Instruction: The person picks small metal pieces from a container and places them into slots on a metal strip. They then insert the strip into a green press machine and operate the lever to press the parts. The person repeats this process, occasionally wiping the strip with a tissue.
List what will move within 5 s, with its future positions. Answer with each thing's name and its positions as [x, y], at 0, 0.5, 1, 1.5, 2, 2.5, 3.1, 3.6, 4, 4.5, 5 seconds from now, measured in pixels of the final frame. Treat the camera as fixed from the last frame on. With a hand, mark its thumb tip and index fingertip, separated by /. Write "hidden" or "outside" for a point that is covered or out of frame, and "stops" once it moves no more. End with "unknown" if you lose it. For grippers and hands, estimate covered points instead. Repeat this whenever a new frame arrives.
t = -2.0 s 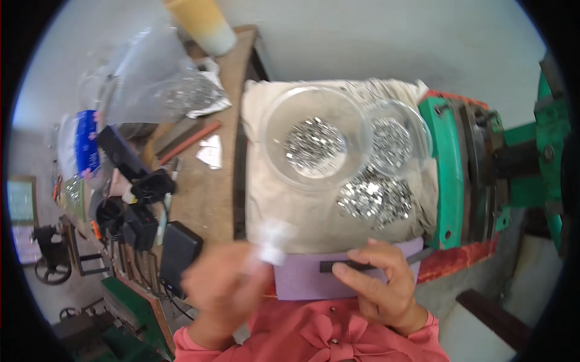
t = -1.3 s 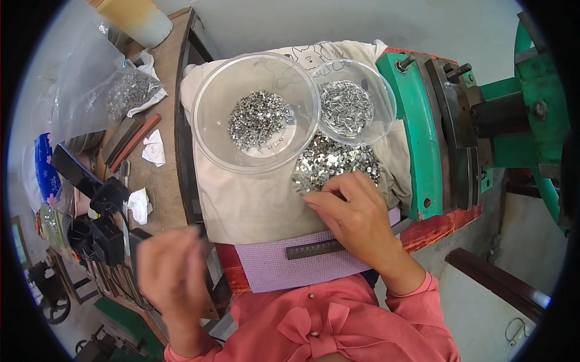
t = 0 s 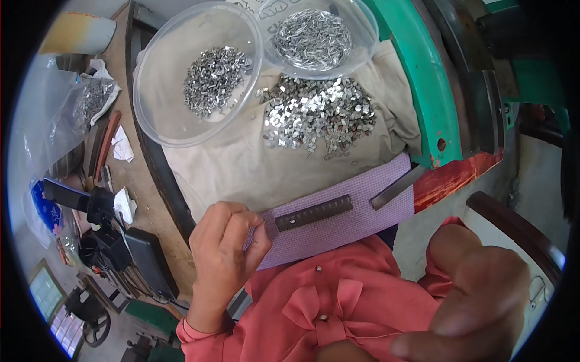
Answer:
left hand: [253, 228]/[249, 224] [255, 127]/[271, 117] [313, 42]/[311, 38] [264, 169]/[281, 156] [269, 175]/[294, 144] [270, 184]/[291, 159] [254, 173]/[271, 155] [245, 178]/[251, 165] [251, 183]/[252, 172] [260, 180]/[258, 170] [247, 190]/[244, 178]
right hand: [402, 357]/[399, 355] outside [374, 350]/[365, 344] outside/[372, 359] outside outside/[357, 350] outside [315, 237]/[294, 219] [299, 174]/[288, 162] [305, 174]/[302, 170] [310, 195]/[305, 187]

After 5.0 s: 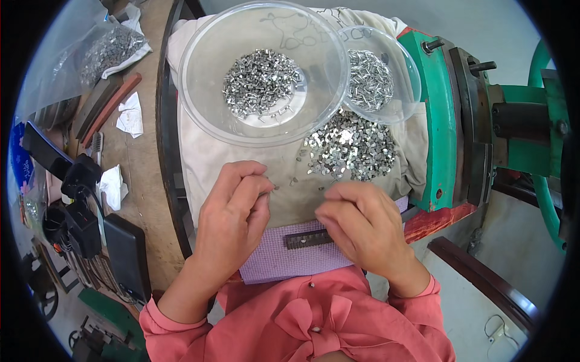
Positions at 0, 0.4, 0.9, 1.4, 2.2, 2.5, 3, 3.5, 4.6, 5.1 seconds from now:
slotted dark metal strip: [314, 238] [314, 238] [314, 238] [314, 238] [316, 238] [317, 237] [324, 234] [316, 235] [324, 235] [327, 234]
left hand: [261, 201]/[266, 189] [268, 194]/[268, 187] [268, 198]/[269, 192] [264, 205]/[262, 198] [293, 248]/[290, 241] [294, 250]/[291, 241] [300, 246]/[298, 239] [292, 253]/[287, 237] [298, 250]/[294, 240] [308, 247]/[305, 238]
right hand: [326, 218]/[327, 210] [325, 235]/[326, 225] [297, 188]/[303, 183] [322, 246]/[322, 239] [311, 193]/[318, 188] [335, 240]/[341, 234] [327, 193]/[331, 187] [306, 251]/[309, 242] [330, 185]/[332, 178] [325, 193]/[330, 187]

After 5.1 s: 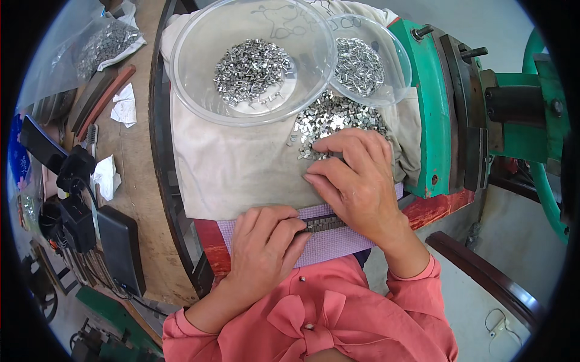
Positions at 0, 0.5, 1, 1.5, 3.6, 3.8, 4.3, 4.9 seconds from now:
left hand: [302, 237]/[299, 227] [309, 233]/[309, 225] [314, 237]/[310, 220] [315, 233]/[316, 227] [302, 236]/[300, 228] [302, 235]/[299, 227] [308, 236]/[303, 223] [309, 236]/[307, 226]
right hand: [318, 180]/[322, 174] [332, 227]/[339, 220] [321, 175]/[322, 168] [336, 229]/[342, 223] [331, 225]/[335, 220] [329, 231]/[330, 224] [338, 184]/[336, 176] [332, 185]/[336, 179]

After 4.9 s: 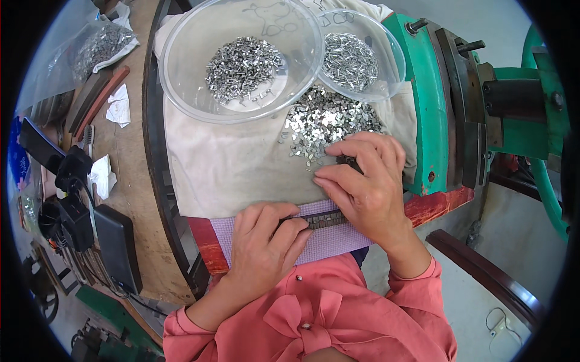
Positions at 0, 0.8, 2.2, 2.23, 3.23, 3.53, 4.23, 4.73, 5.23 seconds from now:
left hand: [304, 234]/[301, 224] [314, 230]/[319, 224] [311, 228]/[315, 222] [312, 228]/[316, 221] [320, 230]/[321, 221] [308, 233]/[307, 223] [308, 232]/[308, 222] [309, 234]/[307, 224] [305, 230]/[309, 223]
right hand: [326, 183]/[329, 176] [335, 184]/[338, 174] [343, 223]/[344, 215] [345, 221]/[346, 212] [345, 194]/[351, 187] [340, 226]/[345, 219] [325, 181]/[327, 175] [325, 185]/[329, 179] [393, 78]/[399, 66]

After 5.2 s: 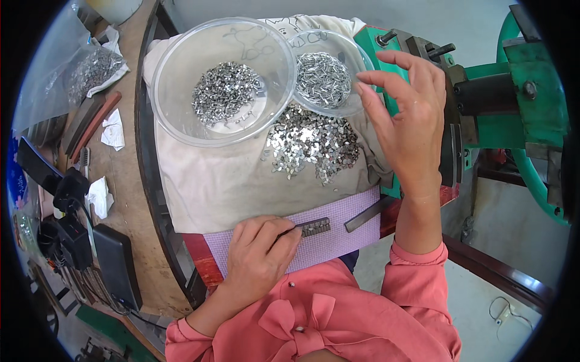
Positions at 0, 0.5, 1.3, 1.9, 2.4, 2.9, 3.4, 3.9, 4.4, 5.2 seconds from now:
slotted dark metal strip: [306, 229] [309, 230] [313, 226] [298, 231] [295, 207] [293, 206] [291, 209] [292, 207] [282, 211] [283, 217]
left hand: [292, 240]/[295, 233] [292, 241]/[296, 236] [302, 240]/[303, 229] [266, 249]/[266, 234] [259, 222]/[262, 207] [265, 216]/[267, 210] [256, 222]/[260, 212] [259, 224]/[258, 208] [254, 226]/[254, 210] [250, 231]/[251, 213]
right hand: [363, 92]/[368, 81] [326, 233]/[327, 224] [326, 233]/[327, 229] [328, 233]/[330, 219] [323, 215]/[329, 196] [314, 218]/[316, 206] [317, 218]/[317, 207] [330, 202]/[332, 189] [313, 222]/[313, 202] [310, 225]/[320, 206]

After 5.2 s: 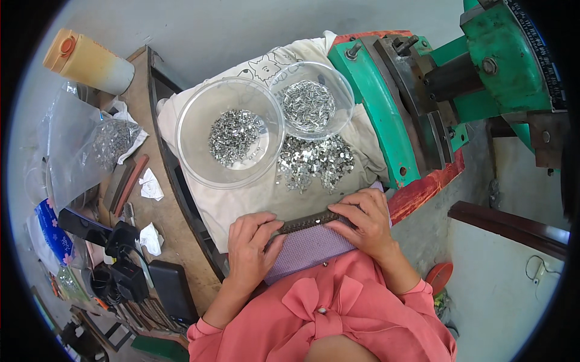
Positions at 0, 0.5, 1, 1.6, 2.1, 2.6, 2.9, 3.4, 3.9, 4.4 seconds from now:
bunch of small metal pins: hidden hidden hidden hidden hidden hidden [276, 107] [296, 101] [309, 83] [308, 90]
left hand: [280, 240]/[278, 225] [280, 239]/[278, 225] [277, 239]/[277, 225] [279, 242]/[276, 228] [277, 235]/[276, 231] [281, 238]/[277, 225] [288, 251]/[287, 237] [311, 172]/[312, 154] [308, 92]/[302, 81] [301, 89]/[296, 92]
right hand: [329, 225]/[333, 208] [328, 226]/[335, 207] [328, 226]/[335, 207] [340, 218]/[343, 203] [300, 122]/[298, 114] [287, 108]/[287, 105] [284, 113]/[286, 103] [297, 108]/[297, 103] [314, 78]/[309, 83] [313, 84]/[300, 85]

